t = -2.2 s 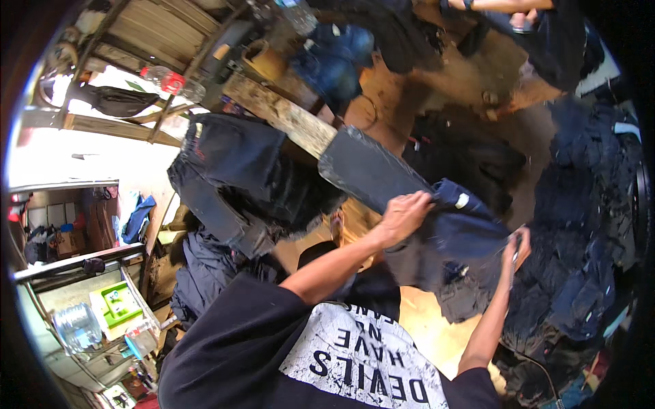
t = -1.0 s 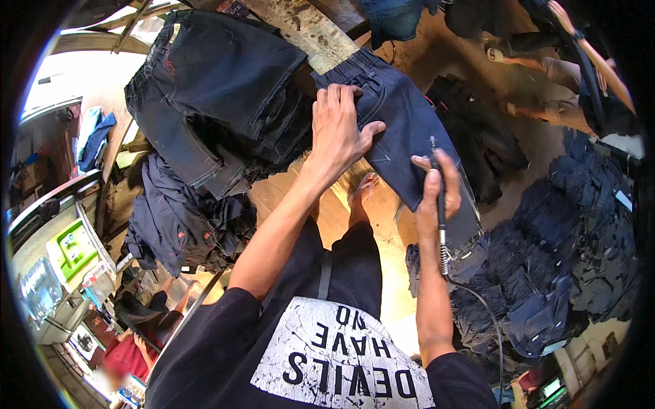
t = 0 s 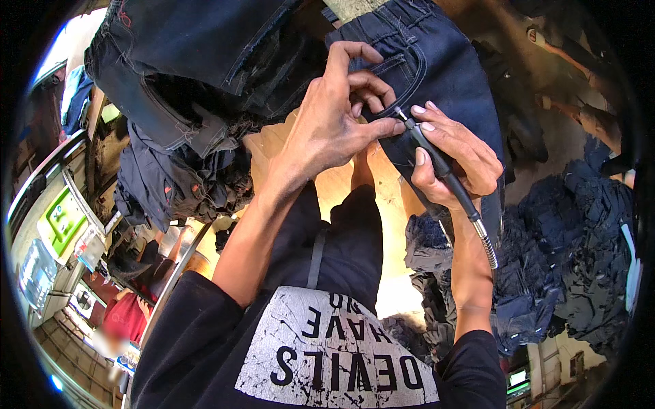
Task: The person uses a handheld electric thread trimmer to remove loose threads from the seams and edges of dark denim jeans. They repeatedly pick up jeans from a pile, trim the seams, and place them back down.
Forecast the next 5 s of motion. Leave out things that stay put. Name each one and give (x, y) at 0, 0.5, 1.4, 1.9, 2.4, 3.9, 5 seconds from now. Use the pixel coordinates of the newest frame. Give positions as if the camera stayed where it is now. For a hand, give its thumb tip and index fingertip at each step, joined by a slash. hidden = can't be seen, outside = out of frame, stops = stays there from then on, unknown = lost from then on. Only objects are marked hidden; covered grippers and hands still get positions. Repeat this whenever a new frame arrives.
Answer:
black corded thread trimmer: (443, 172) (443, 169) (452, 161) (457, 157) (458, 151) (494, 208) (496, 196)
dark blue denim shorts: (440, 87) (438, 84) (440, 78) (439, 74) (433, 68) (416, 105) (424, 121)
left hand: (396, 129)/(377, 60) (391, 128)/(369, 56) (396, 128)/(364, 57) (399, 128)/(368, 59) (400, 130)/(369, 63) (494, 119)/(486, 96) (503, 111)/(492, 92)
right hand: (427, 145)/(427, 122) (420, 145)/(425, 124) (430, 137)/(437, 114) (436, 132)/(443, 109) (440, 127)/(449, 106) (487, 178)/(497, 164) (482, 170)/(491, 154)

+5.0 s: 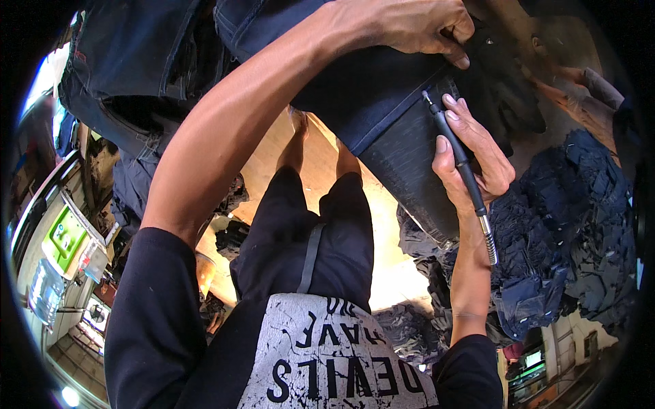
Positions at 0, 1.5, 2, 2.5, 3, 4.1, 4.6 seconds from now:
black corded thread trimmer: (462, 164) (450, 171) (442, 179) (447, 176) (450, 168) (479, 181) (430, 201)
dark blue denim shorts: (358, 87) (362, 88) (361, 89) (362, 90) (363, 90) (341, 48) (361, 65)
left hand: (457, 59)/(437, 39) (453, 55)/(441, 35) (457, 58)/(444, 37) (457, 57)/(443, 37) (454, 57)/(443, 37) (356, 142)/(342, 155) (346, 125)/(350, 117)
right hand: (441, 133)/(447, 111) (429, 144)/(432, 123) (418, 155)/(420, 135) (423, 152)/(426, 131) (429, 143)/(433, 121) (469, 142)/(477, 124) (411, 171)/(414, 153)

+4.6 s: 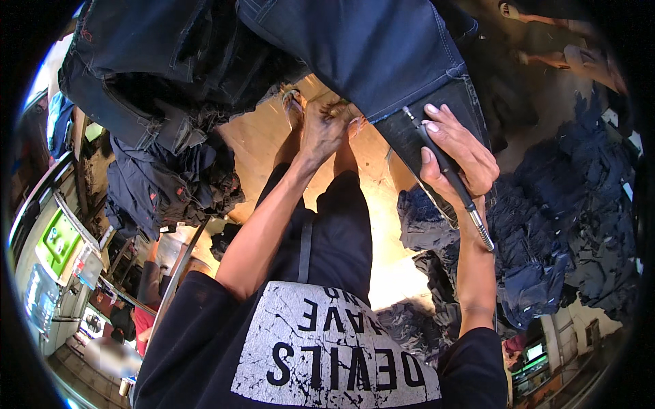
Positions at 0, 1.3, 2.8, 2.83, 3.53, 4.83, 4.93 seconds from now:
black corded thread trimmer: (447, 171) (447, 171) (465, 165) (465, 165) (503, 182) (452, 303) (452, 317)
dark blue denim shorts: (368, 51) (375, 57) (387, 66) (387, 66) (347, 9) (463, 263) (449, 275)
left hand: (354, 109)/(358, 101) (356, 106)/(358, 92) (366, 109)/(367, 103) (367, 110)/(368, 104) (239, 20)/outside (441, 270)/(443, 253) (435, 279)/(444, 261)
right hand: (427, 144)/(430, 124) (423, 144)/(428, 122) (452, 140)/(457, 119) (453, 140)/(458, 119) (501, 125)/(511, 118) (465, 289)/(471, 288) (469, 302)/(476, 305)

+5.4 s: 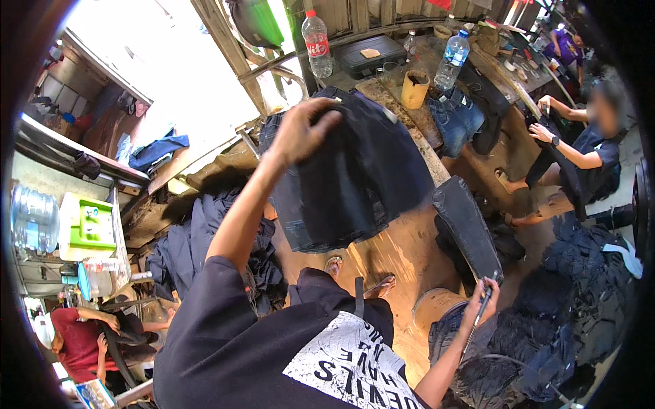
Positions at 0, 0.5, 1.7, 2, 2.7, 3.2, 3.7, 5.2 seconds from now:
black corded thread trimmer: (481, 307) (451, 351) (469, 262) (473, 247) (482, 246) (475, 242) stops
dark denim shorts with white label: (455, 332) (455, 332) (439, 249) (420, 225) (428, 241) (442, 237) (445, 241) (437, 251)
left hand: (337, 116)/(334, 104) (388, 306)/(398, 302) (472, 208)/(478, 212) (456, 198)/(471, 190) (460, 226)/(460, 202) (459, 224)/(460, 204) (464, 222)/(461, 201) (466, 223)/(462, 200)
right hand: (483, 283)/(488, 280) (462, 333)/(462, 333) (470, 246)/(485, 243) (471, 232)/(481, 227) (476, 234)/(480, 227) (465, 234)/(470, 222) (466, 233)/(470, 223) (470, 236)/(474, 225)

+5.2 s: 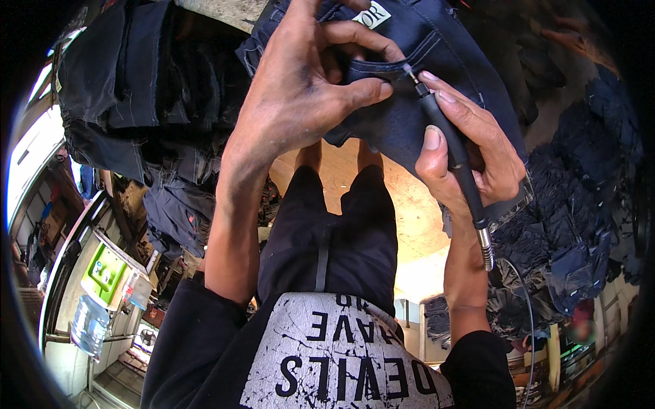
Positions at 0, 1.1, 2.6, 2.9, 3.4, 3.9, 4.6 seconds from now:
black corded thread trimmer: (456, 155) (466, 150) (479, 138) (483, 148) (508, 159) (481, 173) (477, 177)
dark denim shorts with white label: (420, 77) (417, 80) (405, 79) (401, 72) (332, 32) (331, 56) (361, 79)
left hand: (402, 88)/(367, 7) (416, 77)/(378, 6) (388, 95)/(381, 17) (381, 96)/(379, 25) unknown
right hand: (429, 123)/(439, 90) (439, 116)/(453, 84) (456, 100)/(470, 69) (462, 111)/(474, 83) (472, 100)/(512, 89) (461, 138)/(466, 118) (452, 149)/(451, 126)

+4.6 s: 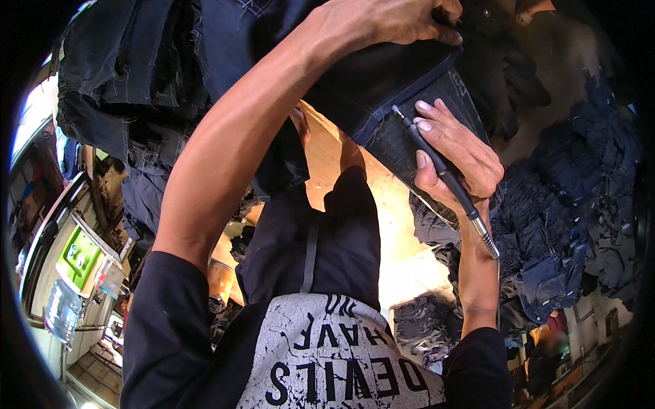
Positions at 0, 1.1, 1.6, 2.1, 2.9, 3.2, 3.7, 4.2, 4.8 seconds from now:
black corded thread trimmer: (443, 172) (457, 164) (466, 154) (459, 160) (447, 169) (439, 174) (471, 165) (430, 208) (423, 208)
dark denim shorts with white label: (343, 77) (345, 77) (344, 76) (344, 78) (341, 81) (340, 82) (322, 38) (354, 69) (358, 70)
left hand: (450, 37)/(438, 20) (450, 37)/(431, 20) (448, 36)/(427, 20) (447, 35)/(432, 19) (451, 39)/(442, 23) (449, 33)/(442, 16) (381, 124)/(358, 129) (364, 136)/(367, 124) (362, 135)/(361, 124)
right hand: (421, 145)/(421, 123) (440, 135)/(442, 108) (449, 125)/(456, 99) (440, 132)/(445, 105) (428, 141)/(429, 114) (422, 148)/(420, 127) (459, 125)/(465, 101) (421, 181)/(420, 157) (409, 179)/(408, 156)

